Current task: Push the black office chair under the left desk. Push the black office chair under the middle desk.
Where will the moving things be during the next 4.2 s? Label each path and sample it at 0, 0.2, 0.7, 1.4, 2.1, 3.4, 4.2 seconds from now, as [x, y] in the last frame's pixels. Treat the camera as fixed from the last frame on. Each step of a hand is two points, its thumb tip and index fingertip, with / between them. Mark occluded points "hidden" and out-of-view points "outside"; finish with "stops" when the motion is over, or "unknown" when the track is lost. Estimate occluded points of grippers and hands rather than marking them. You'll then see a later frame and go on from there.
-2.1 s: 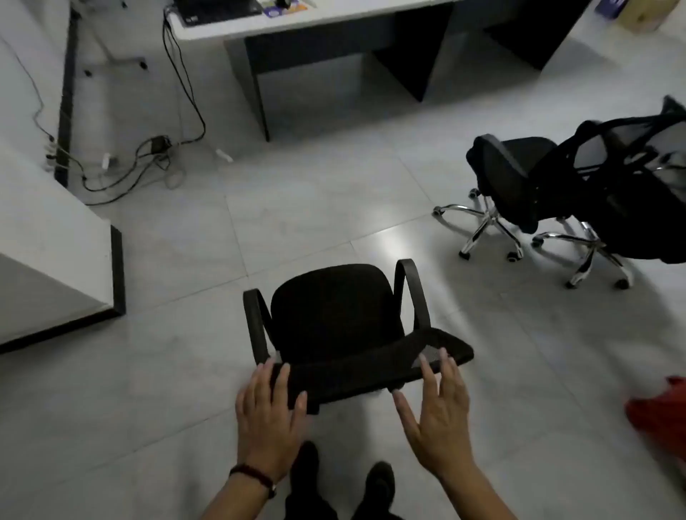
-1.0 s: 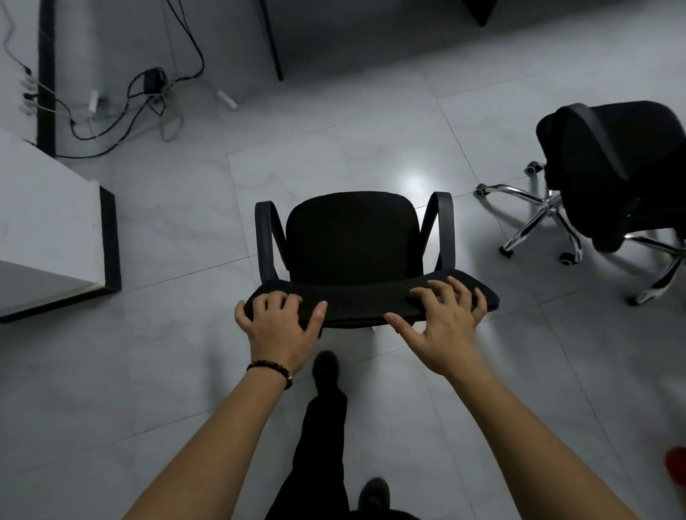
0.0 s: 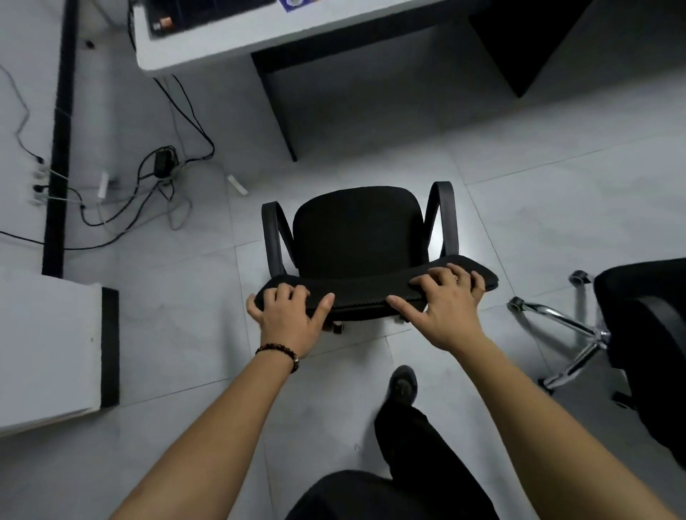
black mesh office chair: [360, 247] [364, 200] [352, 124] [343, 87] [340, 97] [352, 126] [352, 126]
left hand: [326, 294]/[308, 300] [332, 232]/[315, 245] [327, 121]/[314, 144] [327, 65]/[313, 91] [315, 69]/[302, 92] [331, 77]/[331, 68] outside
right hand: [396, 295]/[413, 286] [399, 226]/[412, 226] [384, 112]/[399, 125] [376, 44]/[389, 64] [367, 47]/[379, 65] [502, 123]/[522, 119] outside

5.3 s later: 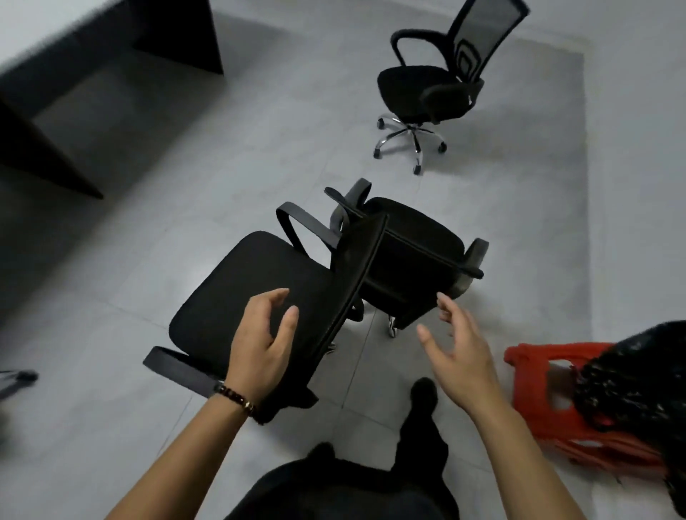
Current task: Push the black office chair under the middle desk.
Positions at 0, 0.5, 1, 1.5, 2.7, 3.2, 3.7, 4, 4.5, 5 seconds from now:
black mesh office chair: [273, 311] [275, 320] [254, 314] [197, 303] [62, 245] [18, 229] [21, 226] [29, 227] [33, 228] [26, 231]
left hand: [293, 310]/[288, 293] [307, 335]/[310, 354] [253, 318]/[274, 347] [152, 295]/[171, 325] outside outside outside outside outside outside
right hand: [419, 328]/[437, 293] [361, 261]/[345, 247] [317, 255]/[305, 245] [221, 236]/[233, 234] outside/[1, 130] outside outside outside outside outside

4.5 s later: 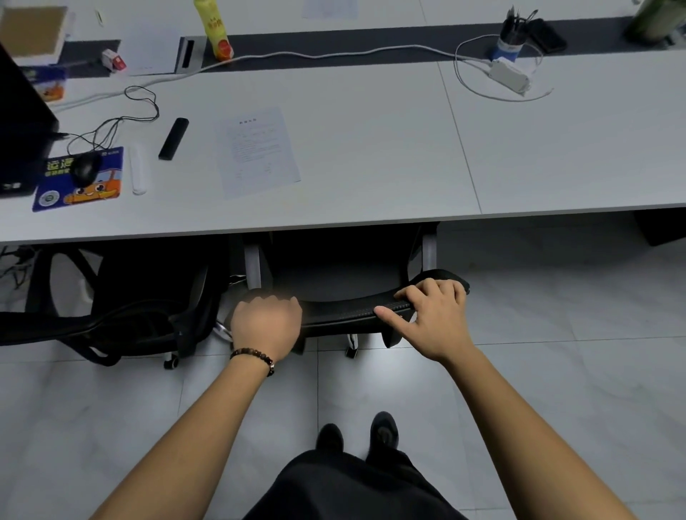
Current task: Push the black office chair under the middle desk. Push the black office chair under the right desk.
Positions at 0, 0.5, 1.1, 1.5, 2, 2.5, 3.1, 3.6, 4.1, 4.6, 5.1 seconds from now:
black mesh office chair: [341, 283] [338, 284] [355, 290] stops
left hand: [291, 300]/[282, 333] [292, 320]/[290, 323] [253, 398]/[255, 369] [282, 454]/[301, 425] outside unknown
right hand: [382, 306]/[399, 301] [399, 322]/[409, 288] [430, 459]/[452, 434] outside outside unknown

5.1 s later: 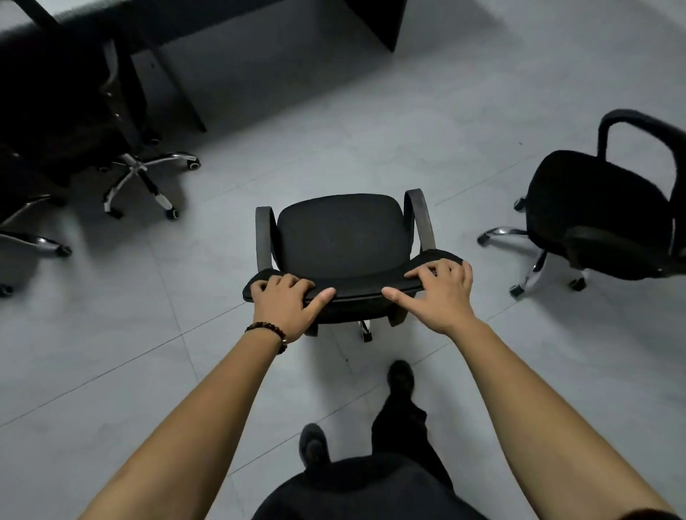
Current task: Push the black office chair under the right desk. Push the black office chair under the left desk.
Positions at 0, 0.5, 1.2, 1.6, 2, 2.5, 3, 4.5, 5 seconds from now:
black mesh office chair: [345, 252] [353, 185] [333, 118] [277, 101] [252, 95] [252, 82] [255, 84] [254, 96] [254, 96]
left hand: [328, 290]/[313, 290] [355, 152]/[338, 167] [320, 37]/[307, 62] [261, 6]/[253, 35] outside/[212, 20] outside outside outside [478, 50]/[487, 49]
right hand: [389, 287]/[407, 279] [407, 143]/[419, 149] [363, 27]/[377, 45] outside outside outside outside outside [512, 171]/[547, 198]

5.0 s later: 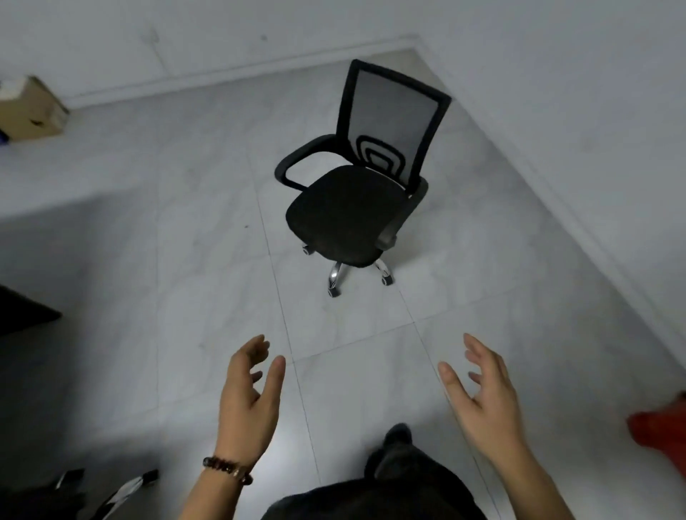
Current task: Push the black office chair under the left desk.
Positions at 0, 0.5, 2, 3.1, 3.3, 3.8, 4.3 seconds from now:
black mesh office chair: [354, 204] [354, 204] [354, 204] [343, 209] [318, 212] [246, 238] [174, 281]
left hand: [281, 359]/[267, 336] [419, 198]/[409, 192] [431, 77]/[421, 89] [411, 94]/[408, 116] [385, 105]/[382, 127] [291, 131]/[291, 153] [188, 173]/[195, 200]
right hand: [444, 368]/[463, 334] [514, 209]/[520, 200] [405, 47]/[390, 45] [389, 80]/[373, 97] [368, 89]/[355, 104] [273, 111]/[266, 127] [173, 153]/[171, 168]

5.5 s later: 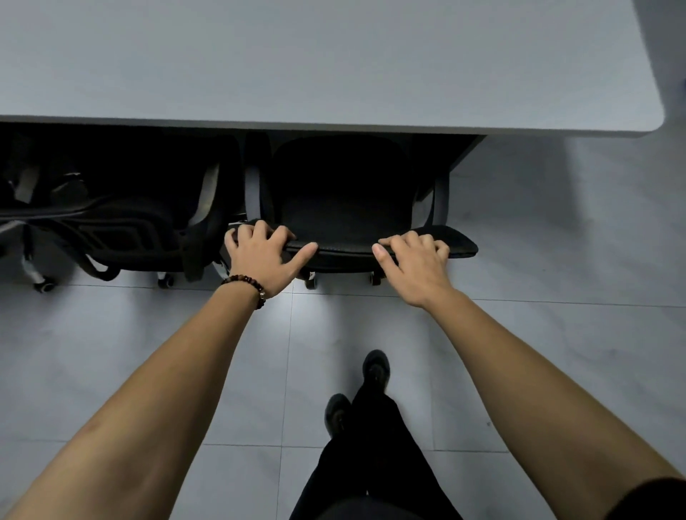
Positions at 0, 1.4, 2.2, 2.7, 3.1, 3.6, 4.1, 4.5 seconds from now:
left hand: [312, 245]/[289, 241] [324, 259]/[305, 250] [636, 370]/[611, 317] outside outside outside outside outside
right hand: [378, 246]/[383, 241] [430, 266]/[439, 247] outside outside outside outside outside outside

